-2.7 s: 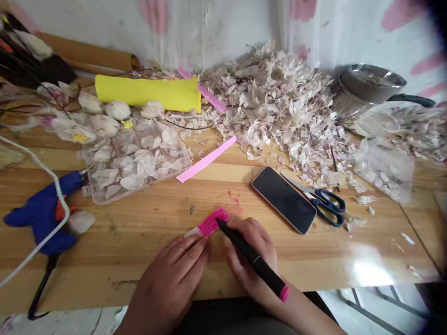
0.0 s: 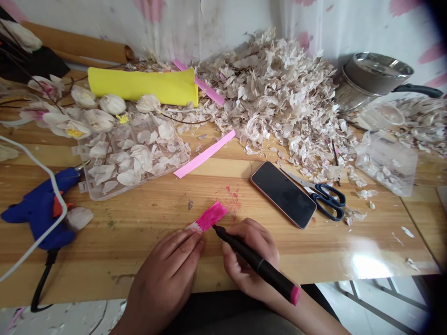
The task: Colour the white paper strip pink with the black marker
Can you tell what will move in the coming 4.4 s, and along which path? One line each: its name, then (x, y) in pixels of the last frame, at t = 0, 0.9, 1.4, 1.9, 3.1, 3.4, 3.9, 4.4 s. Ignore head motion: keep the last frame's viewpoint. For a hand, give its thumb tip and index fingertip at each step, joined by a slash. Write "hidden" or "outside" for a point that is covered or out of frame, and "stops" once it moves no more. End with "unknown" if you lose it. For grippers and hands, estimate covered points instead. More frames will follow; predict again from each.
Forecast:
black marker with pink end: (257, 262) (264, 247) (295, 226) (287, 226) (269, 233) (278, 229) (268, 237) (264, 236)
left hand: (194, 255)/(205, 243) (191, 254)/(204, 244) (185, 255)/(200, 246) (212, 253)/(225, 235) (217, 253)/(228, 241) (218, 254)/(228, 243) (213, 253)/(229, 245) (215, 252)/(228, 245)
right hand: (229, 242)/(226, 239) (236, 231)/(234, 226) (270, 216)/(268, 208) (259, 219)/(263, 222) (239, 228)/(242, 229) (245, 224)/(252, 226) (235, 228)/(241, 232) (234, 229)/(239, 230)

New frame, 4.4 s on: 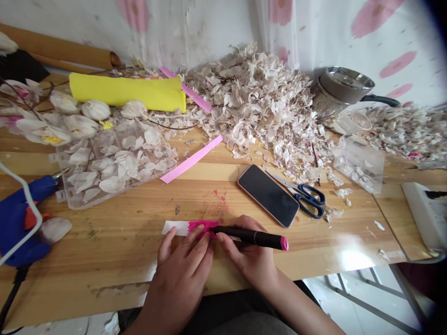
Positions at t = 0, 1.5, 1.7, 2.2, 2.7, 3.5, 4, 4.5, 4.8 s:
black marker with pink end: (249, 236) (265, 235) (264, 234) (258, 231) (259, 232) (255, 235) (259, 233) (263, 238) (255, 236)
left hand: (201, 256)/(216, 248) (205, 256)/(216, 244) (204, 257)/(215, 245) (214, 264)/(222, 253) (210, 262)/(225, 253) (207, 261)/(223, 252) (202, 262)/(220, 256) (202, 258)/(219, 248) (202, 258)/(218, 248)
right hand: (221, 231)/(225, 233) (233, 228)/(237, 228) (234, 230)/(235, 231) (229, 230)/(233, 229) (229, 229)/(231, 229) (227, 232)/(229, 233) (228, 228)/(230, 229) (227, 231)/(231, 232) (225, 233)/(229, 233)

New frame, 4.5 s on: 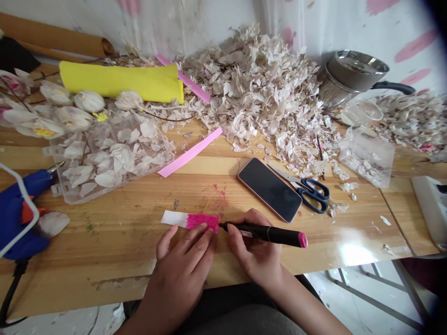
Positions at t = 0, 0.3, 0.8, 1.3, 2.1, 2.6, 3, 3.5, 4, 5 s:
black marker with pink end: (263, 234) (256, 231) (266, 229) (259, 253) (260, 246) (251, 246) (256, 245) (251, 234) (241, 247) (258, 242)
left hand: (201, 253)/(219, 243) (201, 252)/(218, 243) (198, 258)/(214, 253) (195, 249)/(208, 235) (195, 249)/(209, 230) (196, 248)/(208, 233) (197, 247)/(209, 233) (197, 246)/(208, 233) (198, 247)/(210, 234) (204, 255)/(219, 244)
right hand: (227, 226)/(230, 227) (225, 228)/(228, 228) (231, 225)/(236, 221) (226, 237)/(229, 235) (229, 229)/(227, 229) (220, 234)/(222, 235) (223, 231)/(224, 233) (226, 222)/(225, 213) (219, 234)/(217, 227) (231, 227)/(227, 222)

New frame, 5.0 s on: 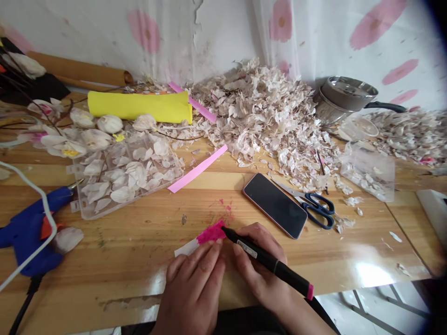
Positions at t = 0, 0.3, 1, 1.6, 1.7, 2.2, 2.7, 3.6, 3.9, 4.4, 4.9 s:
black marker with pink end: (267, 260) (254, 258) (269, 253) (257, 249) (256, 247) (258, 250) (255, 251) (262, 255) (261, 254) (263, 248) (274, 256)
left hand: (213, 273)/(227, 261) (217, 266)/(227, 250) (209, 265)/(223, 250) (212, 265)/(224, 253) (211, 265)/(223, 252) (211, 264)/(222, 254) (212, 263)/(222, 256) (216, 264)/(224, 253) (216, 264)/(224, 252) (215, 263)/(224, 250) (213, 272)/(224, 253)
right hand: (239, 244)/(236, 238) (228, 247)/(225, 240) (239, 239)/(238, 231) (228, 243)/(228, 232) (228, 241)/(227, 232) (228, 239)/(228, 232) (227, 241)/(225, 234) (231, 239)/(230, 233) (233, 238)/(232, 231) (235, 237)/(235, 230) (242, 246)/(241, 239)

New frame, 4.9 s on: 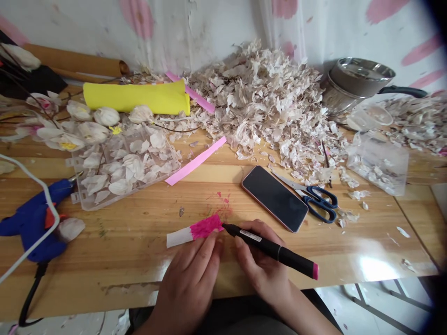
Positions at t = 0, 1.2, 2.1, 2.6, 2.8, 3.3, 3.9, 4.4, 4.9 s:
black marker with pink end: (270, 248) (264, 251) (265, 254) (276, 247) (253, 278) (256, 266) (248, 276) (256, 271) (259, 264)
left hand: (208, 262)/(220, 244) (213, 259)/(223, 245) (212, 260)/(224, 243) (182, 260)/(199, 248) (186, 259)/(200, 242) (184, 260)/(201, 242) (186, 260)/(202, 242) (182, 263)/(199, 247) (171, 272)/(188, 257)
right hand: (238, 238)/(236, 231) (234, 239)/(232, 233) (233, 238)/(232, 233) (250, 236)/(248, 224) (231, 257)/(223, 251) (231, 247)/(226, 241) (225, 254)/(219, 247) (230, 248)/(226, 241) (239, 241)/(233, 230)

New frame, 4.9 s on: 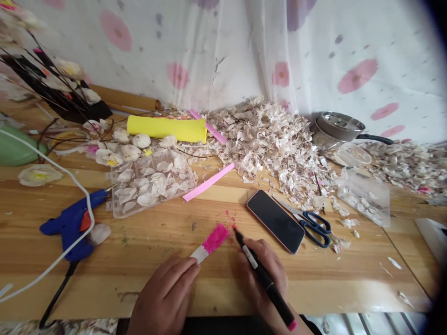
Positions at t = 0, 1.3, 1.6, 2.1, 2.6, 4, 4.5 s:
black marker with pink end: (263, 276) (258, 310) (268, 290) (244, 267) (240, 265) (238, 265) (244, 259)
black marker cap: hidden (185, 299) (197, 296) (206, 289) stops
left hand: (186, 280)/(200, 268) (182, 302)/(192, 282) (197, 285)/(200, 288) (202, 282)/(210, 261) (203, 275)/(209, 259) (199, 272)/(211, 263) (195, 274)/(210, 259)
right hand: (245, 255)/(241, 245) (252, 326)/(244, 288) (290, 324)/(265, 247) (218, 258)/(217, 247) (221, 251)/(219, 247) (216, 254)/(216, 250) (223, 247)/(222, 245)

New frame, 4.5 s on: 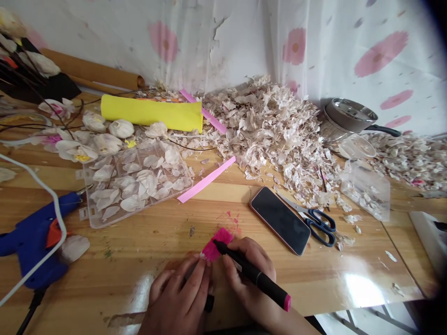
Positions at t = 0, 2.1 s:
black marker with pink end: (252, 272) (260, 247)
white paper strip coloured pink: (211, 251) (227, 244)
black marker cap: (209, 303) (223, 257)
left hand: (195, 288)/(212, 268) (225, 261)/(215, 260)
right hand: (227, 258)/(227, 256) (274, 307)/(266, 258)

